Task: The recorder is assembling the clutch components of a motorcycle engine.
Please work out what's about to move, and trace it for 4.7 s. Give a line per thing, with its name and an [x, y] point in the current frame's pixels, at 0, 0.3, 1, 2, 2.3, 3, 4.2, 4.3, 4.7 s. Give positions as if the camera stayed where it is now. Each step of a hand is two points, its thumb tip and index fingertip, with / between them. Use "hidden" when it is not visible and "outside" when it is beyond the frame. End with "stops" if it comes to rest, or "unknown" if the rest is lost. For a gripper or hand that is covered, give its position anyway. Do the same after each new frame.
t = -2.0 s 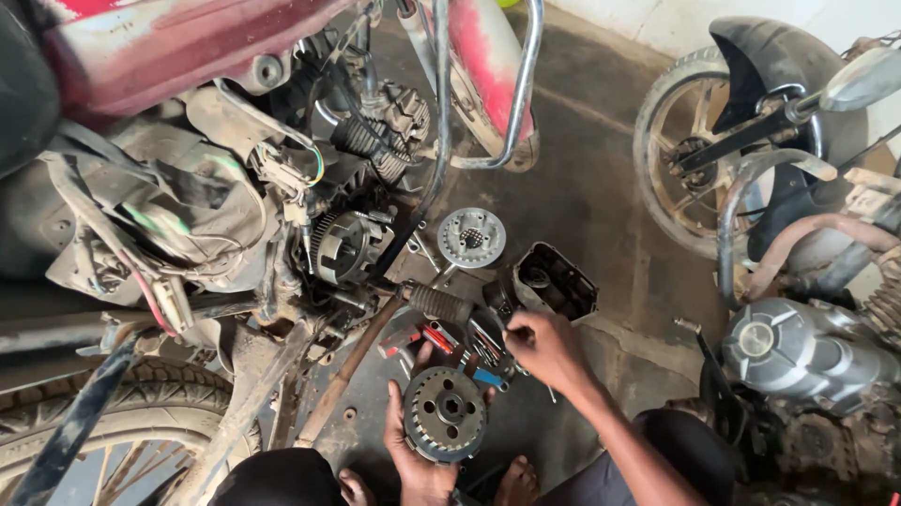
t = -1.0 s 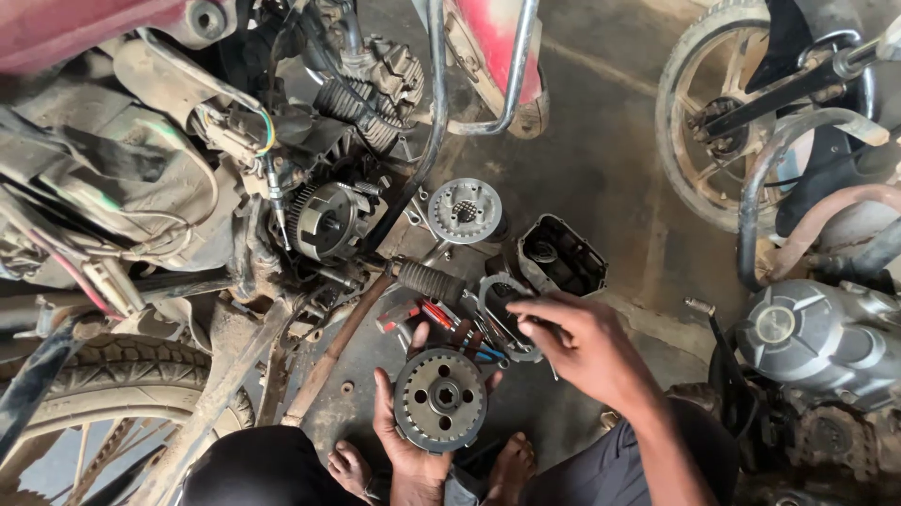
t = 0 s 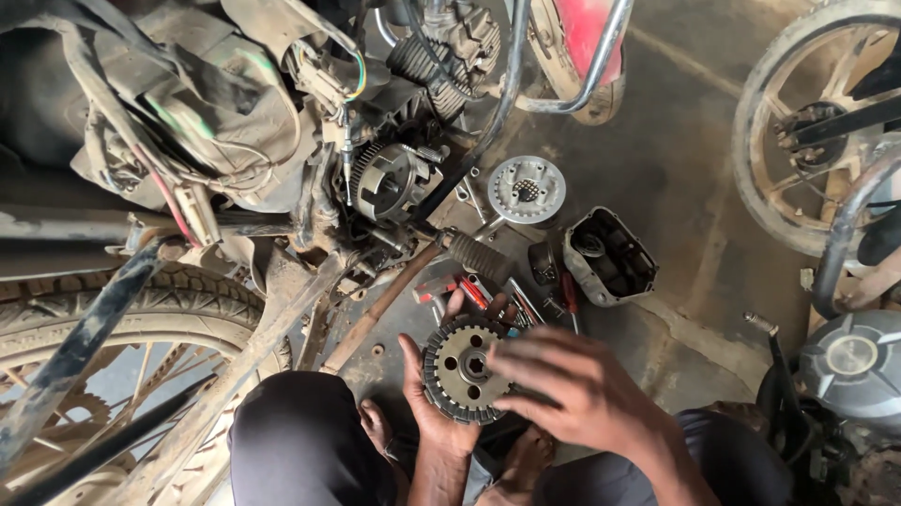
toothed clutch hub with plate stack: [470, 370] [476, 370] [479, 370] [479, 368] [480, 370] [485, 373] [500, 378] stops
dark clutch friction ring: [469, 370] [474, 370] [478, 371] [479, 370] [479, 372] [485, 375] [498, 379] stops
left hand: [397, 340]/[461, 296] [399, 340]/[463, 299] [406, 337]/[471, 298] [402, 339]/[468, 307] [401, 338]/[473, 302] [412, 340]/[475, 322] [430, 327]/[514, 309] stops
right hand: [497, 416]/[490, 378] [485, 444]/[474, 323] [497, 436]/[472, 325] [484, 399]/[487, 295] [481, 322]/[478, 261] [387, 255]/[367, 245] [558, 250]/[570, 266] [556, 249]/[577, 263] [532, 288]/[550, 276]

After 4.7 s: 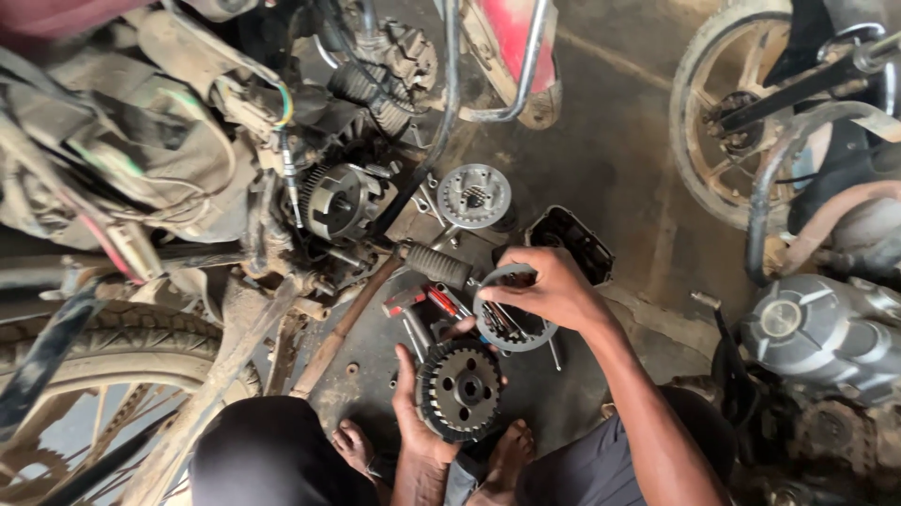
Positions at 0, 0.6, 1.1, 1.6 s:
toothed clutch hub with plate stack: [462, 389] [463, 397] [465, 399] [425, 386]
dark clutch friction ring: [460, 391] [461, 397] [464, 399] [425, 386]
toothed steel clutch ring: [515, 308] [523, 323] [510, 317] [452, 298]
left hand: [392, 345]/[471, 321] [397, 349]/[469, 332] [405, 349]/[478, 331] [348, 365]/[414, 322]
right hand: [487, 296]/[504, 283] [502, 296]/[487, 287] [499, 292]/[494, 289] [478, 297]/[475, 299]

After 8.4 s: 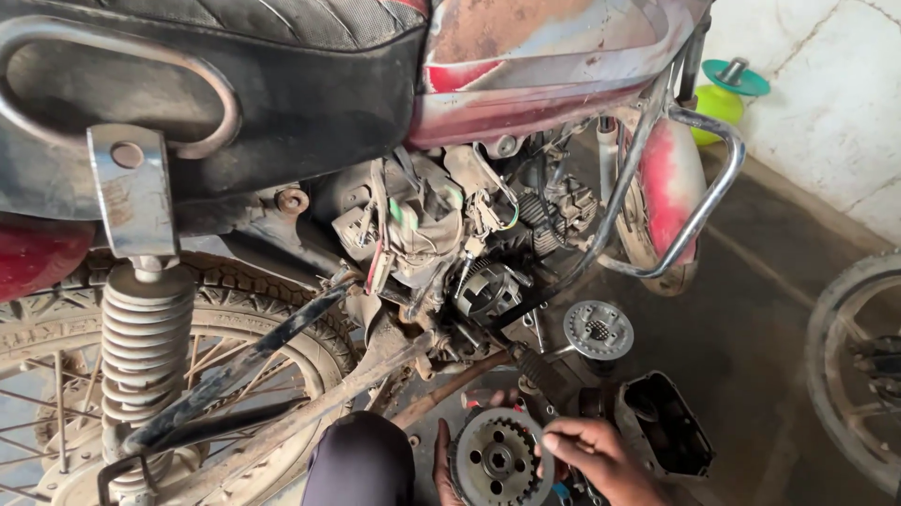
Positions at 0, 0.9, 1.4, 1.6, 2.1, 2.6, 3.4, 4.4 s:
toothed clutch hub with plate stack: hidden [503, 465] [501, 464] [501, 465] [500, 462] [498, 464] [497, 461] [485, 449]
dark clutch friction ring: hidden hidden hidden hidden hidden hidden [537, 388] [485, 450]
right hand: [553, 434]/[543, 453] [495, 504]/[499, 408] outside/[502, 408] outside/[504, 410] outside/[505, 411] [551, 440]/[555, 385] [555, 419]/[552, 421] [524, 505]/[510, 456]

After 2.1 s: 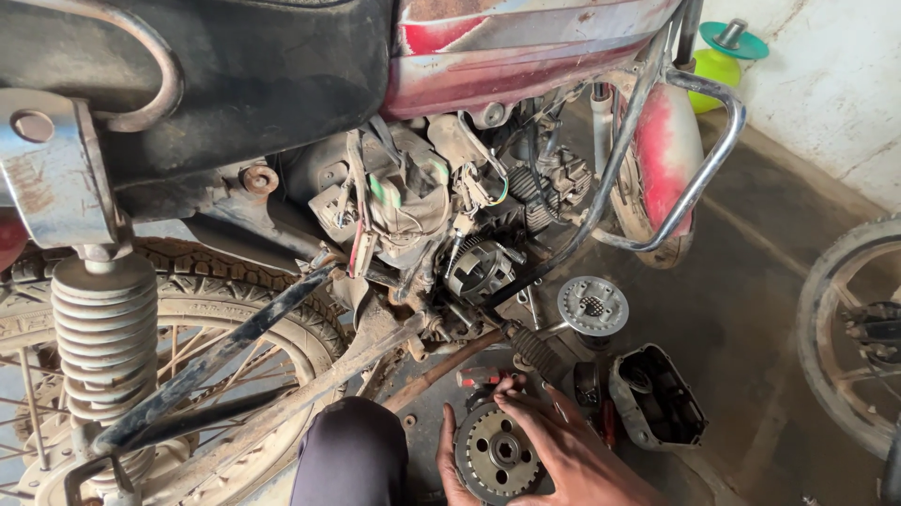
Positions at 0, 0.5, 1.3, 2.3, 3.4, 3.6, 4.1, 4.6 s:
toothed clutch hub with plate stack: [503, 450] [500, 451] [499, 448] [486, 437] [484, 447] stops
dark clutch friction ring: hidden hidden [538, 371] [486, 438] [484, 447] stops
left hand: [446, 411]/[498, 382] [442, 404]/[507, 382] [437, 401]/[507, 376] [428, 396]/[487, 371] [431, 399]/[502, 380] stops
right hand: [510, 504]/[506, 397] [554, 426]/[558, 368] [557, 403]/[555, 404] [528, 492]/[512, 443] [468, 483]/[462, 442] [468, 472]/[462, 445] [464, 471]/[464, 458] [464, 474]/[464, 453]

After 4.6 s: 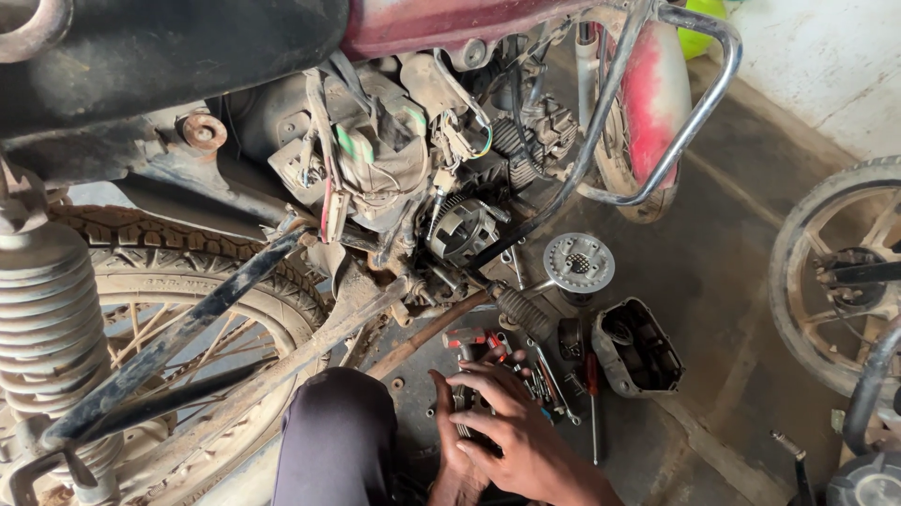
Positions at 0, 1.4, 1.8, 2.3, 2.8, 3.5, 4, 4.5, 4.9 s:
toothed clutch hub with plate stack: [474, 415] [494, 404] [502, 403] [498, 401] [482, 398] stops
dark clutch friction ring: [476, 415] [494, 404] [502, 403] [498, 401] [482, 398] [482, 400] hidden hidden hidden
silver clutch pressure plate: [579, 263] [579, 263] [579, 263] [579, 263] [585, 258] [531, 341] [489, 396] stops
left hand: [427, 369]/[498, 349] [421, 370]/[500, 346] [419, 381]/[493, 337] [437, 363]/[501, 340] [421, 364]/[481, 340] [416, 365]/[474, 344] [417, 365]/[479, 341] stops
right hand: [459, 445]/[458, 423] [583, 343]/[587, 319] [601, 320]/[608, 302] [568, 301]/[573, 257] [573, 292]/[577, 253] [562, 311]/[545, 309] [491, 370]/[487, 374] [505, 381]/[513, 372] [506, 397]/[512, 372]

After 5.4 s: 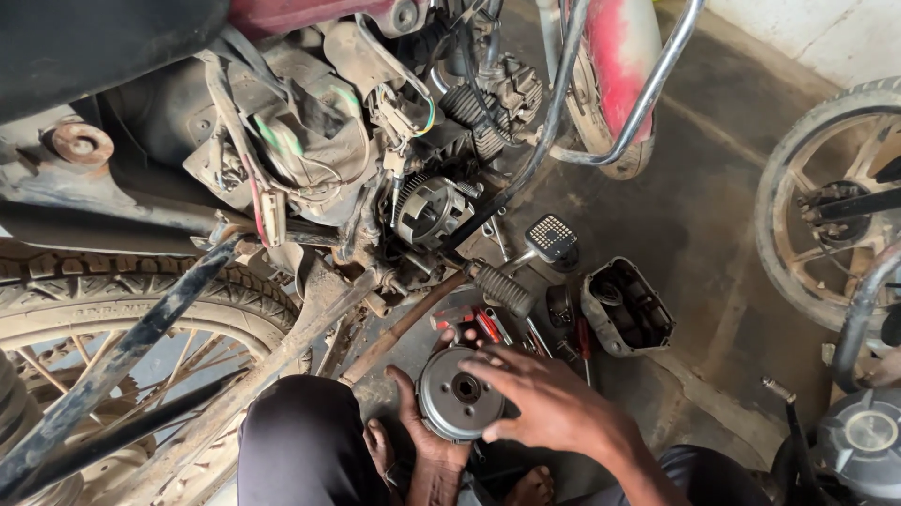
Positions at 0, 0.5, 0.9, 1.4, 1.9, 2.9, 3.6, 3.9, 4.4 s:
toothed clutch hub with plate stack: [462, 398] [456, 382] [489, 341] [492, 348] [482, 357] [465, 361] [461, 372] [460, 376] [466, 379]
silver clutch pressure plate: [462, 392] [452, 374] [489, 347] [493, 353] [483, 360] [469, 363] [464, 372] [463, 376] [468, 379]
left hand: [389, 369]/[448, 337] [378, 377]/[447, 352] [438, 356]/[456, 336] [452, 373]/[455, 347] [442, 373]/[447, 348] [470, 375]/[457, 353] [473, 377]/[452, 358] [474, 377]/[450, 356] [484, 388]/[459, 362]
right hand: [491, 438]/[461, 357] [480, 423]/[461, 360] [518, 343]/[514, 344] [524, 330]/[511, 324] [504, 330]/[499, 325] [459, 358]/[464, 337] [457, 361]/[461, 343] [460, 357]/[460, 346] [481, 362]/[470, 347]

